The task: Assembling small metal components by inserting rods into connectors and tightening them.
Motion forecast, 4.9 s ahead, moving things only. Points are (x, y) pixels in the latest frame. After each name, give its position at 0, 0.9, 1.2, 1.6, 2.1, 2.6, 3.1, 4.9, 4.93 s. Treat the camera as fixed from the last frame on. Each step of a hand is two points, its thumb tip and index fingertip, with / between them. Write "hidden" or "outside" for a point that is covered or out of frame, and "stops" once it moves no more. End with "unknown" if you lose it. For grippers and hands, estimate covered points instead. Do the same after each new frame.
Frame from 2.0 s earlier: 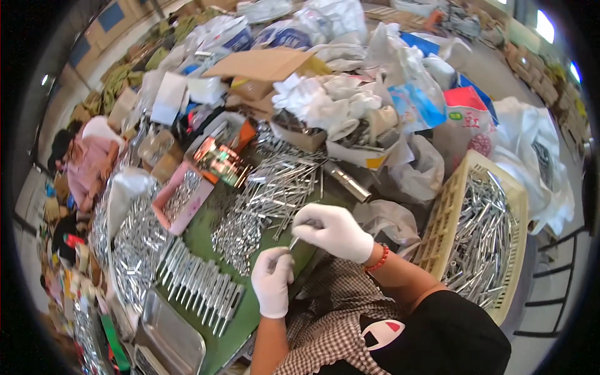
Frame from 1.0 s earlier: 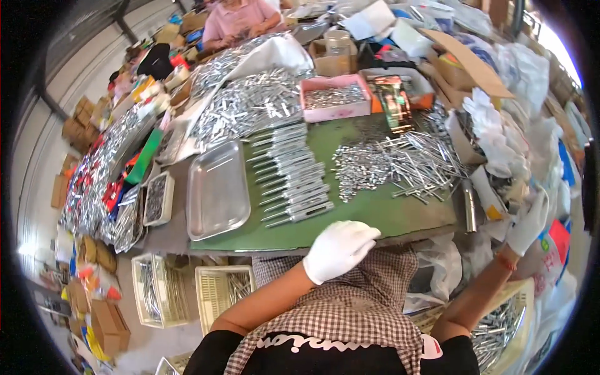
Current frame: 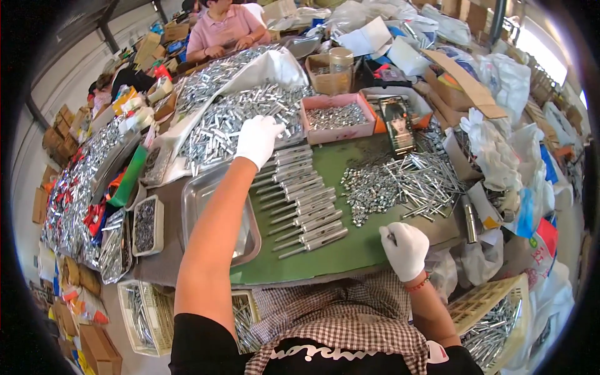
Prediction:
short metal connector sleeve: (280, 130) (337, 187) (358, 231) (363, 235) (374, 242) stops
thin steel rod: hidden hidden (408, 214) (409, 210) (412, 224) (401, 230) (393, 241) (387, 240) (387, 240)
small dark metal hand tool: (392, 238) hidden hidden (422, 209) (423, 230) (417, 240) hidden (396, 242) (396, 242)
left hand: (273, 134)/(279, 131) (331, 193)/(331, 179) (354, 239)/(349, 224) (357, 241)/(356, 233) (370, 251)/(369, 244) stops
right hand: (384, 228)/(394, 235) (408, 224)/(407, 221) (422, 218)/(419, 213) (425, 212)/(422, 204) (413, 227)/(417, 218) (410, 234)/(408, 227) (410, 244)/(403, 237) (389, 243)/(384, 235) (388, 243)/(383, 234)

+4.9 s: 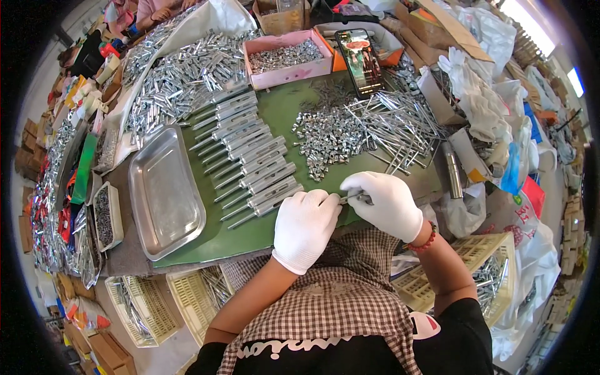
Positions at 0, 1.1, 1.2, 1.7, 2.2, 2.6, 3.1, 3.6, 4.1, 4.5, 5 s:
steel tube with protruding rod: (270, 205) (270, 205) (270, 205) (270, 205) (284, 198) (291, 208) (316, 222) (321, 226) (318, 244) (309, 228) (283, 229)
short metal connector sleeve: (340, 200) (343, 200) (342, 200) (341, 201) (337, 215) (359, 204) (395, 183) (370, 210) (352, 239) hidden hidden
small dark metal hand tool: (365, 198) (389, 183) (375, 184) (365, 205) (357, 223) (413, 185) (417, 209) (394, 214) (387, 247) (381, 217) (417, 147)
left hand: (335, 211)/(335, 203) (335, 208)/(335, 201) (335, 208)/(335, 202) (336, 210)/(333, 204) (288, 212)/(282, 198) (292, 215)/(288, 202) (321, 230)/(311, 213) (327, 236)/(314, 216) (330, 257)/(324, 217) (308, 243)/(310, 217) (286, 237)/(286, 219)
right hand: (355, 199)/(349, 189) (388, 155)/(376, 187) (377, 157)/(366, 188) (357, 174)/(350, 183) (352, 216)/(345, 211) (390, 189)/(386, 159) (377, 198)/(380, 171) (350, 225)/(349, 205) (342, 255)/(339, 232) (359, 220)/(350, 196) (392, 174)/(390, 170)

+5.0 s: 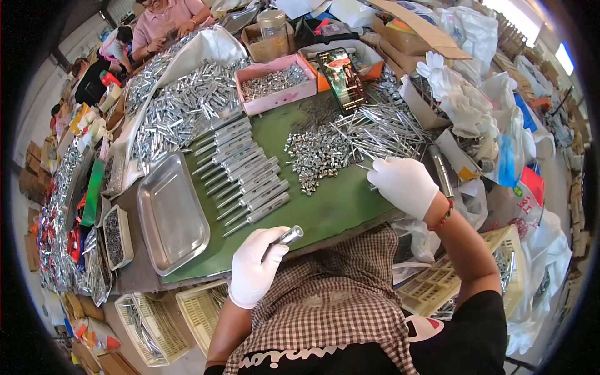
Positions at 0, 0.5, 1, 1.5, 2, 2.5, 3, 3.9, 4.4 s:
steel tube with protruding rod: (281, 241) (281, 246) (320, 229) (316, 232) (306, 230) stops
small dark metal hand tool: (399, 154) (414, 110) (356, 208) (345, 212) (348, 216) (346, 215) (336, 144) (344, 162) (331, 216)
left hand: (285, 248)/(284, 231) (288, 253)/(285, 236) (310, 240)/(310, 222) (310, 243)/(309, 223) (299, 239)/(309, 218) (301, 236)/(311, 222) stops
right hand: (382, 182)/(380, 179) (409, 113)/(406, 104) (349, 212)/(336, 208) (330, 219)/(323, 214) (334, 223)/(335, 215) (333, 223)/(332, 213) (334, 146)/(335, 143) (344, 165)/(343, 160) (323, 223)/(325, 213)

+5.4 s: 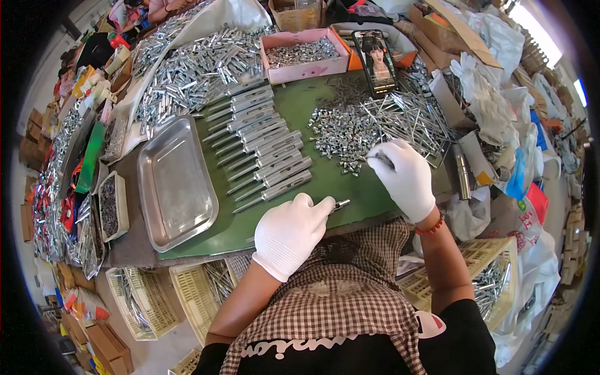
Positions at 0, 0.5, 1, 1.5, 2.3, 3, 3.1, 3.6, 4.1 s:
steel tube with protruding rod: (322, 211) (325, 212) (325, 211) (322, 214) (322, 217) (317, 216) (318, 216) (224, 279) hidden
steel tube with protruding rod: (280, 188) (280, 188) (280, 188) (280, 188) (280, 188) (280, 188) (280, 188) (280, 188) (294, 184)
small dark metal hand tool: (385, 160) (370, 179) (370, 189) (360, 206) (356, 208) (362, 186) (363, 188) (381, 177) (352, 174)
left hand: (320, 217)/(326, 206) (323, 217)/(330, 206) (324, 216)/(329, 205) (325, 216)/(331, 204) (329, 221)/(335, 202) (324, 220)/(329, 207) (327, 219)/(326, 211) (235, 280)/(228, 271) (288, 200)/(283, 191)
right hand: (370, 164)/(372, 159) (359, 182)/(364, 179) (360, 191)/(361, 187) (350, 209)/(349, 203) (349, 211)/(353, 206) (366, 165)/(351, 193) (367, 168)/(354, 197) (392, 155)/(371, 181) (344, 175)/(337, 180)

